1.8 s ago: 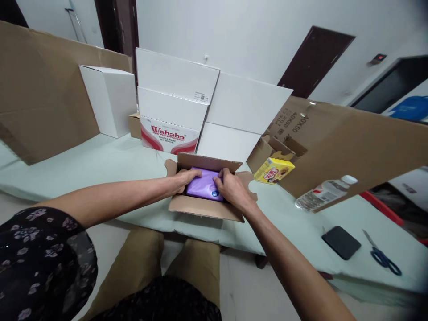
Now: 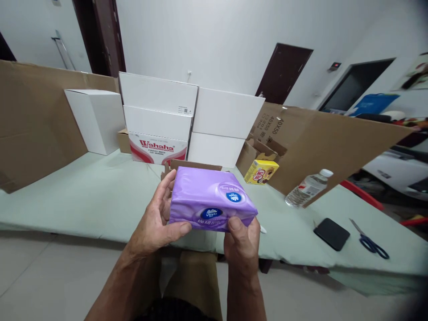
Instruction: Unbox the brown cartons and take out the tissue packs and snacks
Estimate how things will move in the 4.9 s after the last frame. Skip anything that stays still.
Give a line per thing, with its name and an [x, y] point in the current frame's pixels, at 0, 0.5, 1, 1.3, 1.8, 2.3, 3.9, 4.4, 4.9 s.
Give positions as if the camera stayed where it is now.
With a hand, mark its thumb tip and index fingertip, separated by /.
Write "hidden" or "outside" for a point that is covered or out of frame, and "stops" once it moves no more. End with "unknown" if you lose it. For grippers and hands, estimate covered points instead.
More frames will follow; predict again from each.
brown cardboard carton: [191, 167] [191, 167] [206, 189] [207, 192] [297, 191] [276, 187] [265, 169] [258, 163] [258, 163]
purple tissue pack: [211, 200] [157, 188] [153, 192] [151, 192] [165, 195] [183, 201] hidden [217, 210] [251, 208]
left hand: [192, 224]/[176, 171] [146, 204]/[139, 167] [143, 203]/[136, 172] [141, 202]/[133, 175] [159, 203]/[153, 178] [173, 209]/[165, 181] unknown
right hand: [232, 214]/[232, 182] [245, 209]/[243, 205] [224, 205]/[218, 198] [226, 203]/[223, 206] [314, 212]/[314, 221] [287, 203]/[286, 208] [269, 177]/[268, 180] [248, 189]/[246, 175] [248, 205]/[257, 189]

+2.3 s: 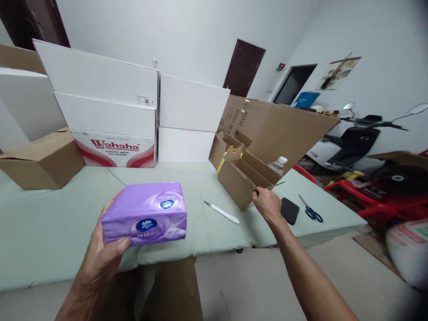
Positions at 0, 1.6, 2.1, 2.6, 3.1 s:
brown cardboard carton: [244, 178] [235, 161] [228, 155] stops
purple tissue pack: [146, 214] hidden [190, 213] [224, 201] [254, 171]
right hand: [254, 191]/[253, 195] [238, 168]/[237, 170] [219, 184]/[218, 169] [221, 199]/[229, 181] [247, 168]/[269, 166]

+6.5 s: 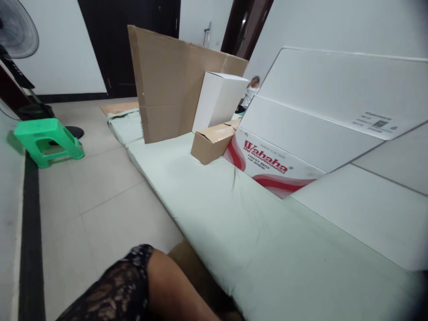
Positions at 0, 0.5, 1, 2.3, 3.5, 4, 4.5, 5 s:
brown cardboard carton: [211, 144] [213, 144] [186, 176] [289, 281] [275, 267] [271, 266] [281, 276] [282, 283]

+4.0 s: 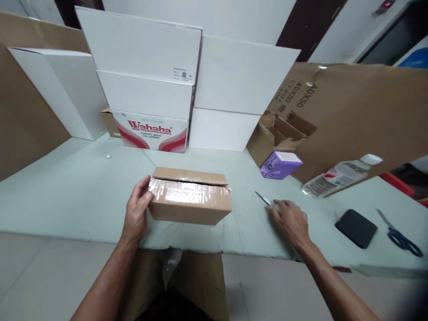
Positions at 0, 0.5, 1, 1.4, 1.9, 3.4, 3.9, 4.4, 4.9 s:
brown cardboard carton: [190, 196] [188, 198] [189, 202] [193, 197] [194, 196] [194, 195] [194, 196] [197, 195] [198, 193]
purple tissue pack: hidden [183, 194] [183, 194] [183, 194] [183, 194] [175, 192] [180, 188] [186, 184] [194, 180]
white-handled knife: [269, 202] [276, 210] stops
left hand: [150, 188]/[148, 176] [157, 201]/[150, 205] [160, 206]/[168, 202] [158, 210]/[170, 201] [159, 206]/[152, 174] [167, 207]/[151, 183] [163, 204]/[149, 180] [174, 214]/[167, 189] [152, 208]/[164, 201]
right hand: [271, 204]/[270, 203] [224, 219]/[214, 214] [214, 219]/[208, 217] [196, 188]/[197, 168] [233, 180]/[224, 173] [181, 181]/[190, 187] unknown

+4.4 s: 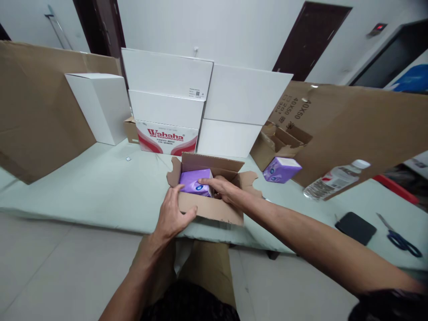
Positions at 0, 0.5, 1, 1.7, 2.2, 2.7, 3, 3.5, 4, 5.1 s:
brown cardboard carton: [211, 192] [211, 190] [190, 168] [190, 168] [190, 168] [190, 168] [190, 168] [190, 168] [190, 168] [205, 180]
purple tissue pack: [204, 180] [211, 176] [242, 191] [231, 190] [230, 193] [226, 193] [223, 193] [204, 204] [161, 199] [133, 196]
left hand: [191, 207]/[185, 186] [172, 201]/[182, 196] [189, 209]/[183, 173] [212, 206]/[194, 182] [206, 212]/[193, 186] [206, 214]/[189, 186] [205, 215]/[187, 188] [192, 233]/[169, 178] [145, 223]/[142, 183] [118, 213]/[118, 182]

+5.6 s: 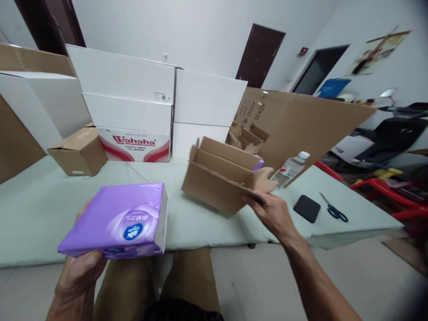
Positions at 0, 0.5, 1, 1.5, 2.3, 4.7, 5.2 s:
brown cardboard carton: [222, 178] [292, 188] [280, 183] [264, 173] hidden [233, 145] [233, 145]
purple tissue pack: [117, 220] [149, 222] [174, 223] [179, 224] [181, 222] [243, 169] [243, 169]
right hand: [245, 196]/[243, 200] [307, 207]/[308, 210] [289, 198]/[289, 202] [268, 182]/[268, 186] unknown

